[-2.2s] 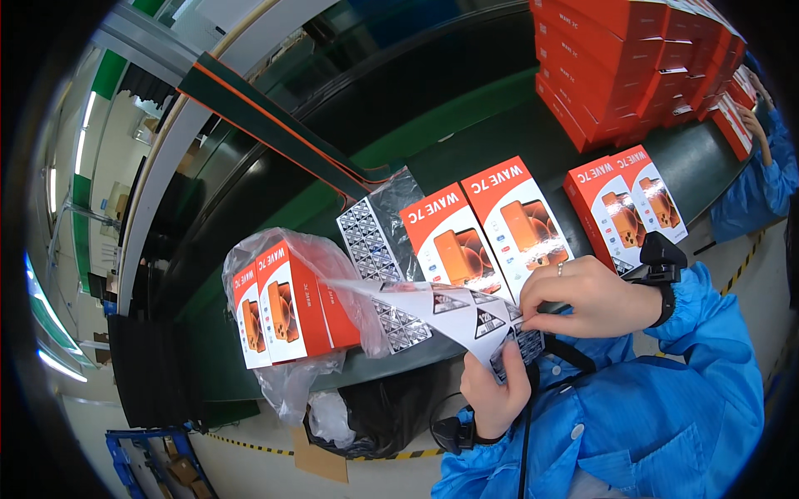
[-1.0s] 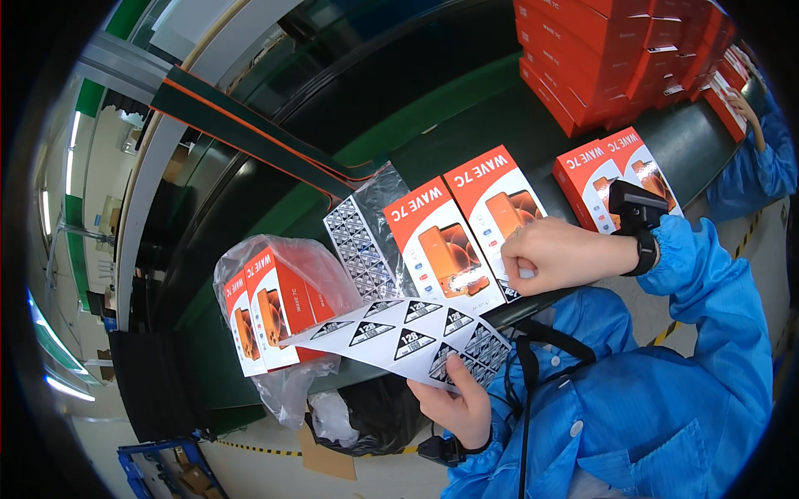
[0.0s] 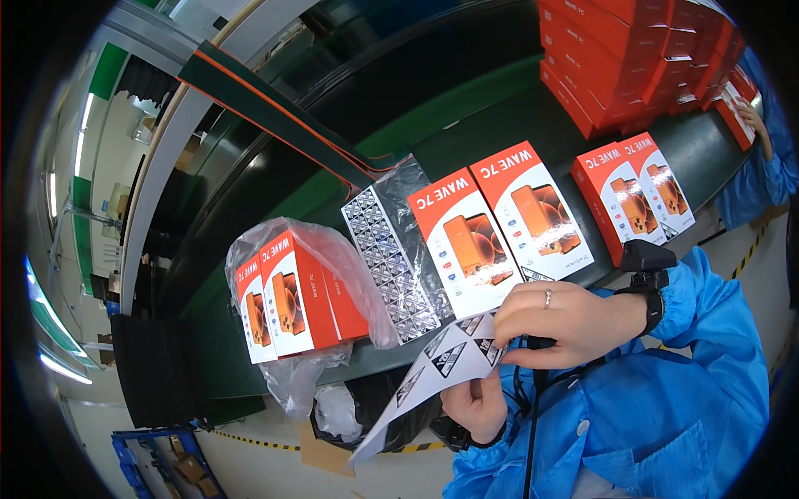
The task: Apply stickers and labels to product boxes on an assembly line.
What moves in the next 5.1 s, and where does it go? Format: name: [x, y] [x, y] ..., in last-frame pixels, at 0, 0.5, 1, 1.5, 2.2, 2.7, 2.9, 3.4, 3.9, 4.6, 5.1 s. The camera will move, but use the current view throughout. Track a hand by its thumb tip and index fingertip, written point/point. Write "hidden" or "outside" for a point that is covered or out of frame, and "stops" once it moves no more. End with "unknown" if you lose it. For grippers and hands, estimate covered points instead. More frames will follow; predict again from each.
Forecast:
sheet of triangular stickers: [447, 359] [428, 347] [400, 372] [397, 370] [546, 296] [577, 253] [538, 255] [443, 320] [440, 302] [443, 306] [440, 309]
pair of red Wave 7C boxes: [497, 230] [497, 230] [497, 230] [497, 230] [600, 187] [650, 177] stops
black triangular sticker: [534, 276] [534, 276] hidden hidden [642, 253] [673, 226] [683, 217] stops
black triangular sticker: [489, 349] [481, 356] [463, 311] [459, 309] [576, 267] [641, 239] stops
black triangular sticker: hidden hidden hidden hidden hidden hidden hidden [516, 319] [529, 284] stops
left hand: [486, 362]/[472, 345] [490, 355]/[472, 347] [421, 377]/[403, 371] [421, 377]/[401, 373] [554, 306]/[559, 283] [604, 285]/[596, 267] [568, 309]/[536, 285] [518, 332]/[483, 313] [474, 322]/[456, 315] [474, 328]/[461, 323] [470, 332]/[448, 322]
right hand: [513, 361]/[505, 343] [500, 357]/[496, 344] [472, 305]/[478, 302] [471, 304]/[480, 286] [669, 240]/[665, 199] [676, 237]/[678, 212] [597, 302]/[605, 279] [536, 326]/[532, 311] [540, 285]/[542, 280] stops

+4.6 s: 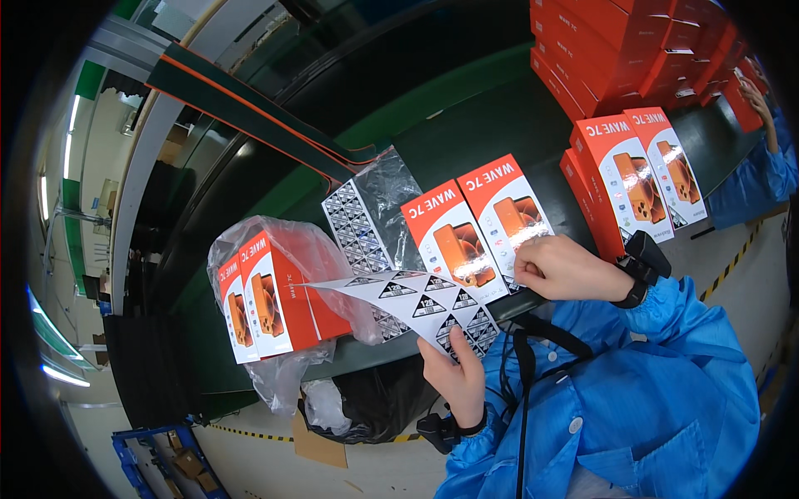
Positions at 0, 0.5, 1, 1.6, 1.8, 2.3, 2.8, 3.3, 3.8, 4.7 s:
sheet of triangular stickers: [422, 307] [419, 310] [420, 310] [428, 305] [416, 348] [390, 343] [382, 352] [376, 351] [425, 310] [553, 240]
pair of red Wave 7C boxes: [645, 175] [645, 175] [645, 175] [645, 175] [645, 175] [645, 175] [645, 175] [645, 175] [645, 175] [624, 186]
pair of red Wave 7C boxes: [479, 232] [479, 232] [479, 232] [479, 232] [479, 232] [479, 232] [479, 232] [479, 232] [484, 232] [646, 167]
black triangular sticker: [512, 284] [511, 283] [515, 281] [515, 281] [515, 281] [515, 281] [514, 282] [514, 282] [514, 283] [672, 215]
black triangular sticker: hidden hidden hidden [482, 329] [474, 342] [438, 358] [440, 313] [439, 312] [516, 287] [625, 244]
left hand: [454, 330]/[441, 324] [450, 333]/[428, 323] [451, 334]/[432, 323] [472, 347]/[466, 339] [469, 351]/[465, 341] [455, 345]/[437, 340] [414, 358]/[398, 351] [410, 360]/[393, 352] [431, 306]/[435, 287] [573, 227]/[585, 207]
right hand: [523, 277]/[529, 274] [522, 281]/[528, 274] [528, 268]/[528, 255] [498, 331]/[497, 309] [487, 349]/[480, 332] [469, 354]/[469, 340] [461, 302]/[468, 299] [461, 304]/[466, 294] [540, 274]/[553, 223] [702, 195]/[679, 178]

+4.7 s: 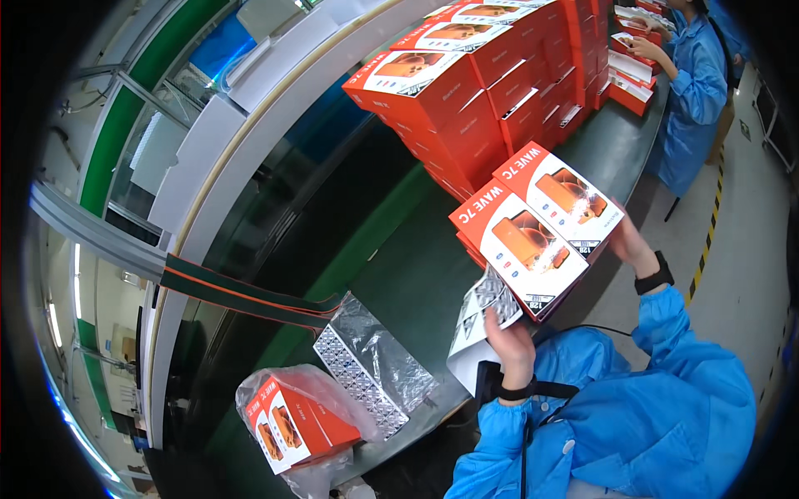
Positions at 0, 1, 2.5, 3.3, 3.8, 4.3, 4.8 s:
sheet of triangular stickers: [481, 324] [386, 301] [304, 478] [337, 496] [357, 498] outside outside
pair of red Wave 7C boxes: [531, 249] [432, 235] stops
pair of red Wave 7C boxes: [539, 225] [401, 194] stops
pair of red Wave 7C boxes: [524, 267] [446, 254] stops
pair of red Wave 7C boxes: [276, 427] [276, 427] [294, 411] [350, 392] stops
clear plastic bag: [303, 424] [303, 424] [323, 408] [371, 385] stops
plastic packet of sticker sheets: [371, 364] [371, 364] [423, 315] [443, 323] stops
black triangular sticker: [584, 247] [430, 208] stops
black triangular sticker: [537, 302] [387, 251] stops
black triangular sticker: hidden hidden hidden hidden [386, 484] [378, 493] [359, 488]
left hand: [492, 308]/[500, 286] [387, 262]/[396, 247] [295, 448]/[295, 443] [348, 495]/[326, 485] [398, 498]/[358, 498] [395, 496]/[378, 495] [384, 494]/[366, 495]
right hand: [615, 204]/[590, 202] [521, 257]/[504, 258] [407, 371]/[392, 341] [413, 380]/[398, 348] [398, 489]/[389, 484] [395, 494]/[380, 488] [381, 491]/[376, 484]

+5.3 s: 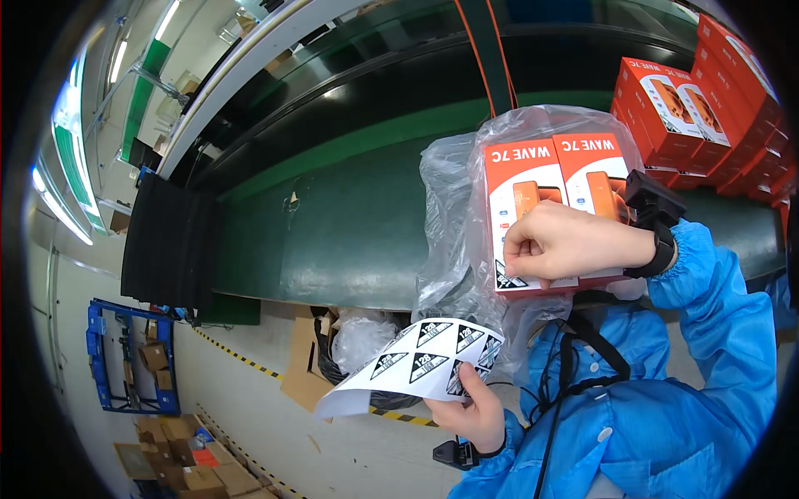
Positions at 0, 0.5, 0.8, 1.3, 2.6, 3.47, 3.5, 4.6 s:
sheet of triangular stickers: [421, 359] [423, 360] [417, 372] [462, 358] [491, 372] [476, 368] [477, 366] [635, 87]
pair of red Wave 7C boxes: [559, 206] [559, 206] [559, 206] [559, 206] [559, 206] [559, 206] [559, 206] [686, 77]
black triangular sticker: [507, 279] [503, 285] [500, 278] [682, 101] stops
black triangular sticker: hidden hidden hidden hidden [590, 281] [580, 275] [580, 274] [708, 117]
left hand: [463, 366]/[418, 363] [462, 366]/[419, 362] [454, 379]/[417, 378] [486, 372]/[442, 357] [520, 373]/[475, 373] [498, 377]/[449, 379] [498, 377]/[448, 380] [659, 100]/[651, 95]
right hand: [518, 268]/[526, 272] [515, 276]/[522, 270] [520, 270]/[539, 257] [544, 346]/[554, 324] [611, 290]/[608, 281] [592, 268]/[602, 257] [593, 266]/[603, 254] [728, 137]/[727, 113]

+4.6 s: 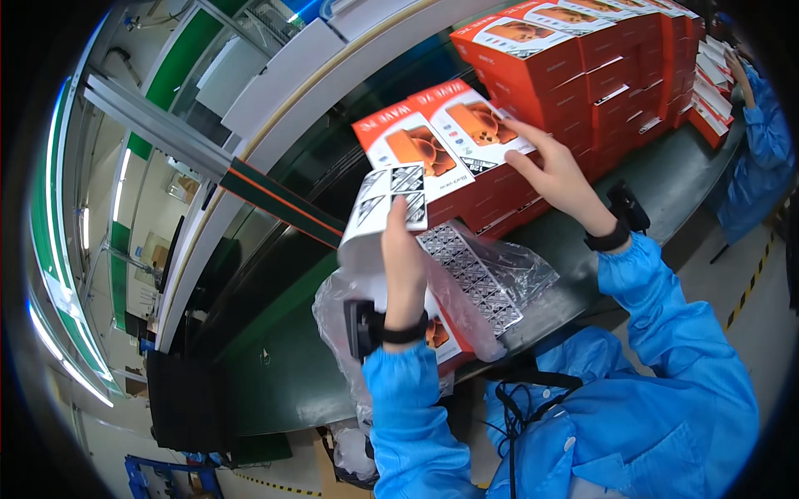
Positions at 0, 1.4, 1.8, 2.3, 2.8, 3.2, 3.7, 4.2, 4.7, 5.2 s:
sheet of triangular stickers: [381, 212] [354, 406] [374, 412] [370, 410] [370, 411] [381, 399] [381, 404] [380, 416] [363, 415] [366, 416]
pair of red Wave 7C boxes: [443, 140] [470, 124] stops
black triangular sticker: [477, 163] [493, 143] [493, 143] [493, 143] [493, 143] [493, 143] [493, 143] [493, 143] hidden hidden
black triangular sticker: hidden [404, 394] [408, 394] [419, 367] [415, 368] [414, 368] [413, 367] [412, 367] hidden hidden
black triangular sticker: hidden hidden hidden hidden hidden hidden [417, 399] [408, 405] [384, 387] [382, 388]
left hand: [402, 207]/[410, 196] [423, 405]/[398, 402] [400, 408]/[385, 404] [386, 418]/[374, 415] [382, 418]/[371, 416] [412, 420]/[400, 409] [421, 408]/[410, 404] [408, 413]/[401, 403] [367, 421]/[367, 413] [370, 423]/[372, 414]
right hand: [511, 160]/[507, 129] [432, 402]/[420, 392] [428, 391]/[423, 383] [429, 363]/[436, 358] [424, 360]/[429, 347] [411, 389]/[419, 372] [418, 406]/[407, 395] [423, 409]/[415, 402] [379, 385]/[390, 381] [383, 384]/[394, 380]

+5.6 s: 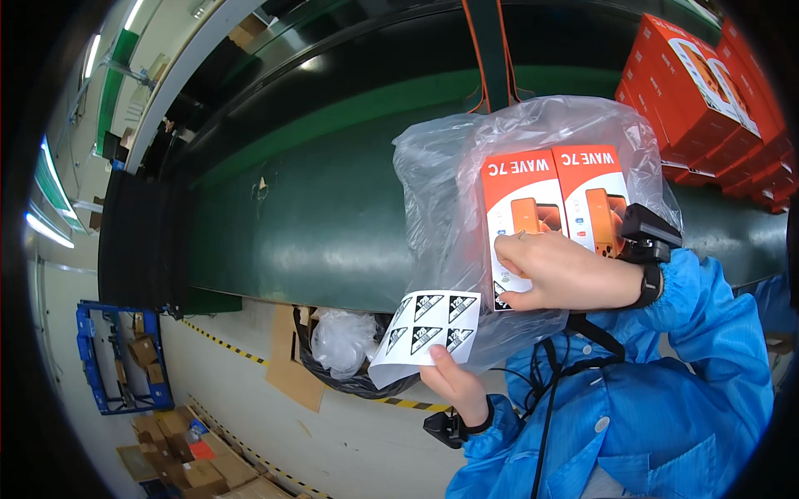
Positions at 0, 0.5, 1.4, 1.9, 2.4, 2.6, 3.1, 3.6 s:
sheet of triangular stickers: [427, 328] [460, 284] [674, 64] [639, 55] [691, 257] [663, 298] [652, 364] [610, 323]
pair of red Wave 7C boxes: [558, 220] [566, 224] [735, 70] [715, 59] stops
black triangular sticker: hidden [583, 289] [764, 128] [741, 91] [749, 97] [749, 97] [749, 97] hidden
black triangular sticker: [502, 297] hidden hidden hidden [730, 85] stops
left hand: [432, 347]/[420, 328] [439, 300]/[449, 268] [685, 70]/[676, 58] [674, 45]/[674, 45] [693, 289]/[689, 271] [667, 353]/[668, 339] [625, 369]/[627, 351] [594, 354]/[590, 346]
right hand: [506, 294]/[522, 275] [606, 297]/[632, 231] unknown

